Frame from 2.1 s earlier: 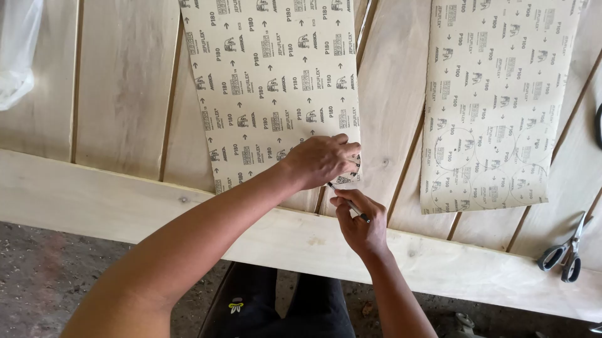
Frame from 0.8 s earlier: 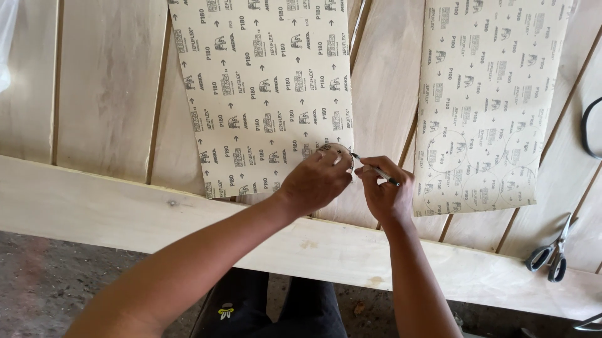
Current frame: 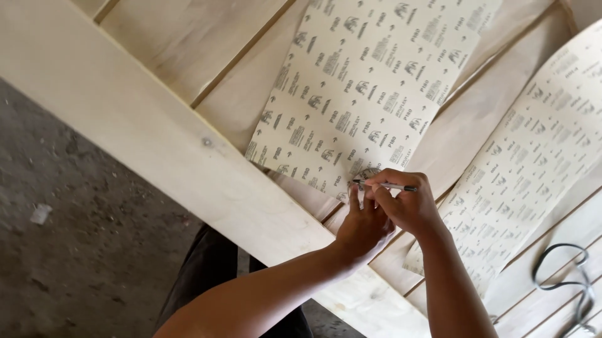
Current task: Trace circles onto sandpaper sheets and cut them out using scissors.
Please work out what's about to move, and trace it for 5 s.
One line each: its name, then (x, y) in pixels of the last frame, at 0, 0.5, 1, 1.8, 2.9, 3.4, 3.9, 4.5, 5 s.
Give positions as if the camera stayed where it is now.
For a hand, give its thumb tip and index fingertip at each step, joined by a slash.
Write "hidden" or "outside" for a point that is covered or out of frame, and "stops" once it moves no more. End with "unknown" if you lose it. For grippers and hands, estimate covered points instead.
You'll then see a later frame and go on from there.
ballpoint pen with black ends: (385, 185) (369, 179) (408, 159) (406, 207) (437, 209) (413, 210) (379, 198) (377, 194) (382, 224)
round sandpaper disc template: (367, 186) (365, 180) (366, 180) (380, 183) (380, 183) (344, 168) (350, 178) (351, 176) (351, 173)
left hand: (382, 222)/(382, 199) (394, 223)/(406, 188) (393, 214)/(386, 190) (375, 187)/(382, 181) (366, 185)/(376, 164) (331, 159)/(337, 147) (342, 174)/(352, 154) (346, 189)/(356, 185) (341, 190)/(362, 180)
right hand: (380, 187)/(369, 185) (366, 181)/(359, 182) (403, 158)/(390, 142) (391, 197)/(396, 193) (429, 192)/(423, 185) (386, 202)/(400, 191) (346, 198)/(375, 180) (344, 200)/(375, 177) (380, 212)/(382, 196)

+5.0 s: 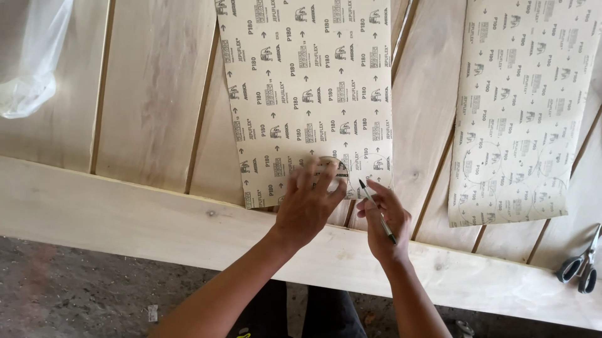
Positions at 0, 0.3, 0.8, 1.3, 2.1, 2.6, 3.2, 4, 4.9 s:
ballpoint pen with black ends: (377, 211) (378, 206) (374, 175) (344, 154) (336, 149) (329, 161) (340, 155) (376, 180) (350, 190)
round sandpaper disc template: (326, 177) (327, 178) (326, 177) (328, 174) (330, 167) (328, 169) (331, 172) (333, 164) (340, 158)
left hand: (325, 197)/(338, 180) (326, 194)/(339, 178) (339, 194)/(336, 183) (347, 192)/(338, 177) (357, 194)/(357, 169) (353, 192)/(354, 165) (350, 193)/(350, 165) (338, 180)/(338, 179) (332, 178)/(330, 172)
right hand: (370, 201)/(368, 185) (365, 198)/(359, 194) (360, 170)/(355, 170) (332, 160)/(326, 161) (323, 154)/(320, 158) (316, 165)/(316, 167) (327, 159)/(324, 162) (361, 183)/(360, 184) (335, 190)/(329, 188)

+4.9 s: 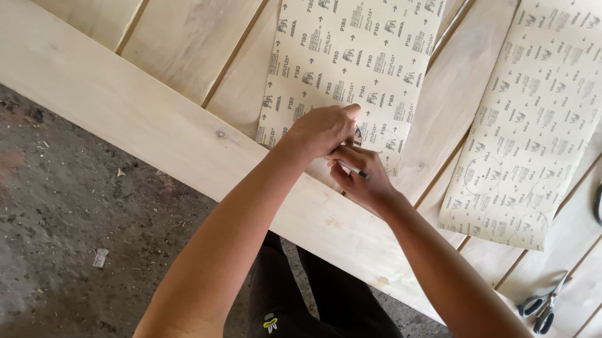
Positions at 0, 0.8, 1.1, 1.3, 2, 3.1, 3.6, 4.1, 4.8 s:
ballpoint pen with black ends: (349, 166) (389, 160) (367, 159) (364, 157) (367, 157) (329, 153) (329, 153) (329, 154) (346, 172)
round sandpaper disc template: (346, 137) (343, 143) (343, 143) (341, 142) (342, 143) (301, 135) stops
left hand: (333, 155)/(333, 148) (326, 143)/(343, 148) (333, 140)/(340, 145) (334, 138)/(334, 143) (337, 137)/(335, 141) (292, 126)/(289, 113) (293, 123)/(291, 106) (296, 141)/(307, 128) (299, 142)/(309, 137)
right hand: (335, 164)/(330, 159) (369, 155)/(367, 148) (349, 154)/(350, 151) (349, 153)/(347, 147) (350, 152)/(347, 146) (303, 158)/(320, 130) (302, 156)/(318, 130) (304, 157)/(318, 130) (332, 161)/(331, 159)

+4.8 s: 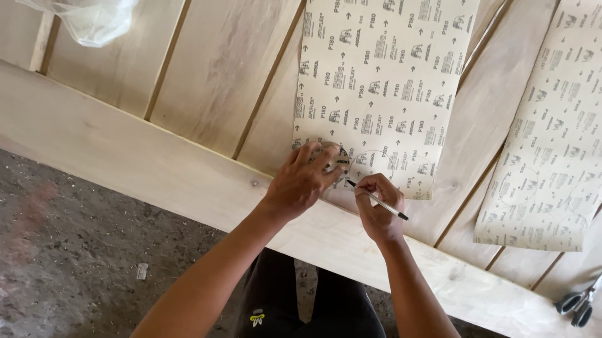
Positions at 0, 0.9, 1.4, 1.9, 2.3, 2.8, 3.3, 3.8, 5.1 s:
ballpoint pen with black ends: (377, 200) (380, 179) (368, 155) (324, 156) (317, 170) (321, 168) (315, 179) (349, 155) (366, 141)
round sandpaper disc template: (328, 163) (328, 170) (328, 173) (329, 171) (333, 159) (338, 151) (342, 142) (323, 153) (316, 148)
left hand: (328, 173)/(337, 167) (333, 181)/(335, 172) (349, 203)/(339, 191) (372, 204)/(353, 167) (379, 198)/(363, 159) (386, 199)/(378, 160) (389, 191)/(381, 156) (366, 193)/(349, 153) (323, 161)/(332, 158)
right hand: (361, 189)/(360, 187) (363, 170)/(362, 171) (348, 156)/(346, 156) (310, 166)/(310, 166) (307, 180)/(307, 180) (307, 176)/(309, 176) (302, 184)/(303, 185) (325, 160)/(320, 158) (347, 141)/(349, 141)

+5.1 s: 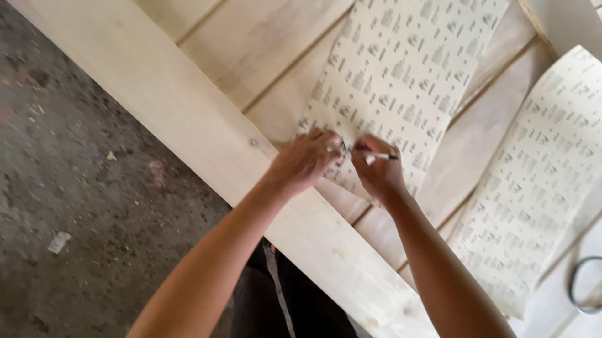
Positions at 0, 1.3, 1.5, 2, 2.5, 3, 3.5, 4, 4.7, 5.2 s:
ballpoint pen with black ends: (373, 154) (360, 172) (360, 173) (360, 173) (360, 177) (367, 182) (361, 164) (362, 136) (360, 136) (351, 134)
round sandpaper disc template: (328, 150) (331, 160) (333, 159) (334, 155) (335, 157) (338, 155) (341, 126) (343, 112) (344, 114) (334, 108)
left hand: (331, 163)/(339, 163) (326, 161)/(336, 156) (329, 157)/(334, 158) (327, 160)/(336, 148) (326, 158)/(335, 148) (328, 161)/(330, 135) (327, 120)/(324, 113) (333, 107)/(335, 93) (334, 106)/(333, 96) (322, 97)/(321, 89)
right hand: (357, 150)/(358, 151) (344, 168)/(345, 165) (344, 167)/(345, 163) (344, 164)/(344, 159) (344, 167)/(346, 163) (351, 165)/(355, 167) (349, 149)/(362, 137) (345, 128)/(356, 117) (348, 133)/(355, 116) (337, 129)/(343, 113)

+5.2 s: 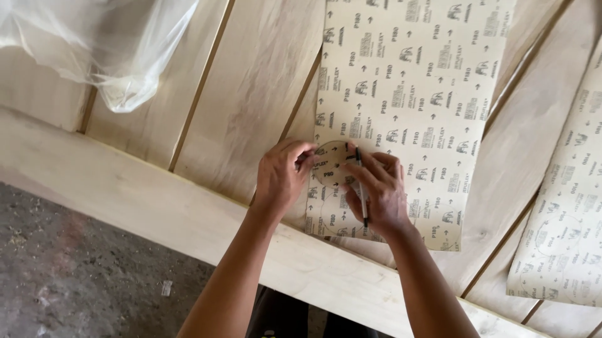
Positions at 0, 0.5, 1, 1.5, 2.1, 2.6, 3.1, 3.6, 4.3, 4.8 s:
ballpoint pen with black ends: (362, 188) (359, 189) (360, 187) (360, 191) (357, 193) (355, 193) (381, 195) (378, 207) (337, 209) (333, 212)
left hand: (317, 156)/(313, 147) (320, 156)/(314, 149) (320, 154)/(316, 148) (323, 157)/(320, 149) (318, 154)/(314, 148) (324, 178)/(333, 170) (329, 176)/(342, 170) (354, 177)/(334, 172) (337, 163)/(344, 166) (344, 168)/(346, 166)
right hand: (345, 185)/(345, 167) (344, 185)/(342, 169) (346, 184)/(345, 168) (349, 188)/(348, 172) (346, 192)/(343, 175) (344, 189)/(340, 172) (367, 185)/(361, 173) (358, 203)/(361, 201) (321, 197)/(318, 190) (322, 201)/(318, 194)

